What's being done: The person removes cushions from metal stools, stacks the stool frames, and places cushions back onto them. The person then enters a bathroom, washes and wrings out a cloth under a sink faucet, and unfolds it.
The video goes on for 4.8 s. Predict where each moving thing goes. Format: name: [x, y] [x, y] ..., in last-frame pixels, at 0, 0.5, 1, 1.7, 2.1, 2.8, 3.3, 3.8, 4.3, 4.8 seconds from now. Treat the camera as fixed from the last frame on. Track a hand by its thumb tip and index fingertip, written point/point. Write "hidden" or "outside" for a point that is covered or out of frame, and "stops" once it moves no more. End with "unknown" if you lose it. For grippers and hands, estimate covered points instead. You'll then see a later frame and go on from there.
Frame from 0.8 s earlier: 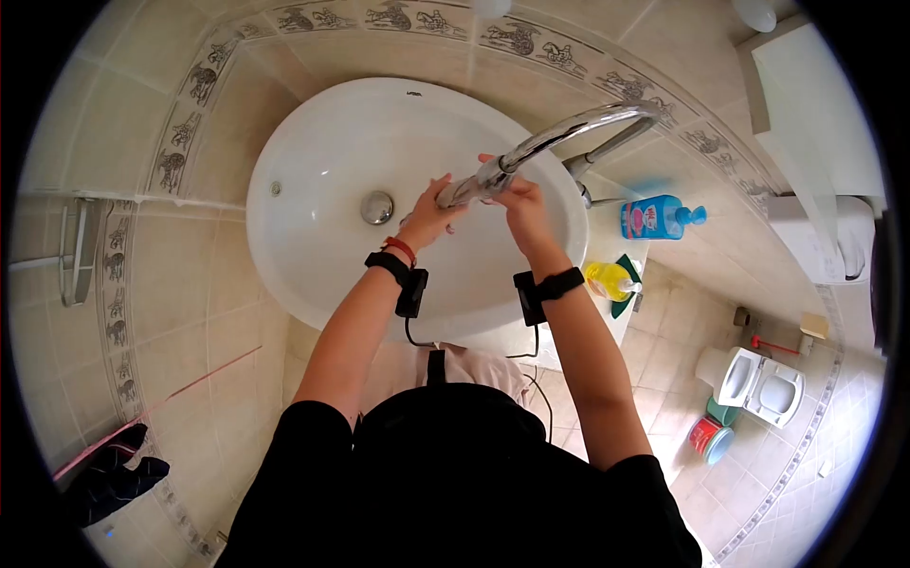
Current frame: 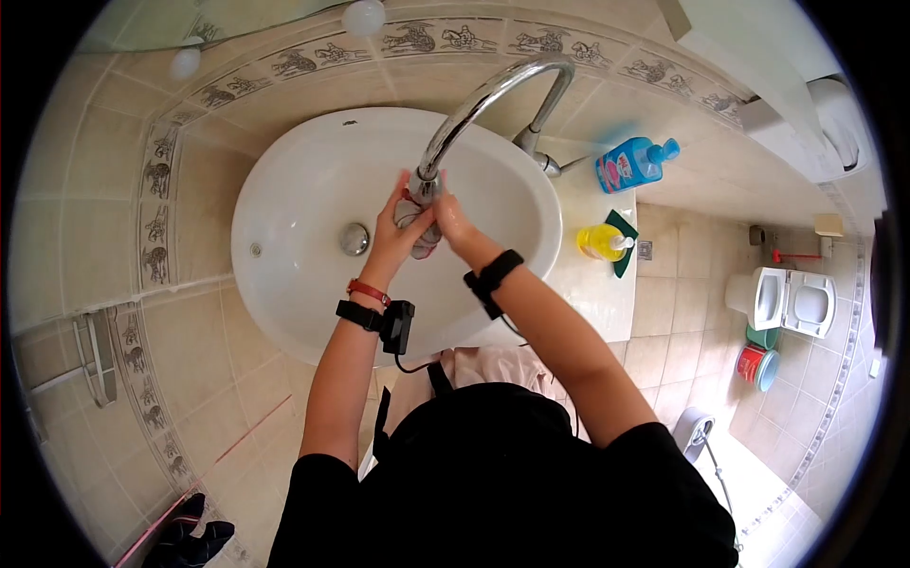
gray cloth with pink trim: [418, 226] [400, 251] [435, 251] [369, 241] [400, 278] [392, 497] outside outside outside outside
left hand: [432, 209]/[414, 175] [410, 241]/[404, 241] [451, 283]/[429, 275] [319, 217]/[347, 232] [402, 246]/[410, 258] [377, 506]/[366, 503] outside outside outside outside
right hand: [425, 177]/[422, 172] [571, 135]/[583, 143] [460, 214]/[433, 226] [359, 210]/[372, 217] [384, 275]/[387, 271] [394, 484]/[385, 481] outside outside outside outside

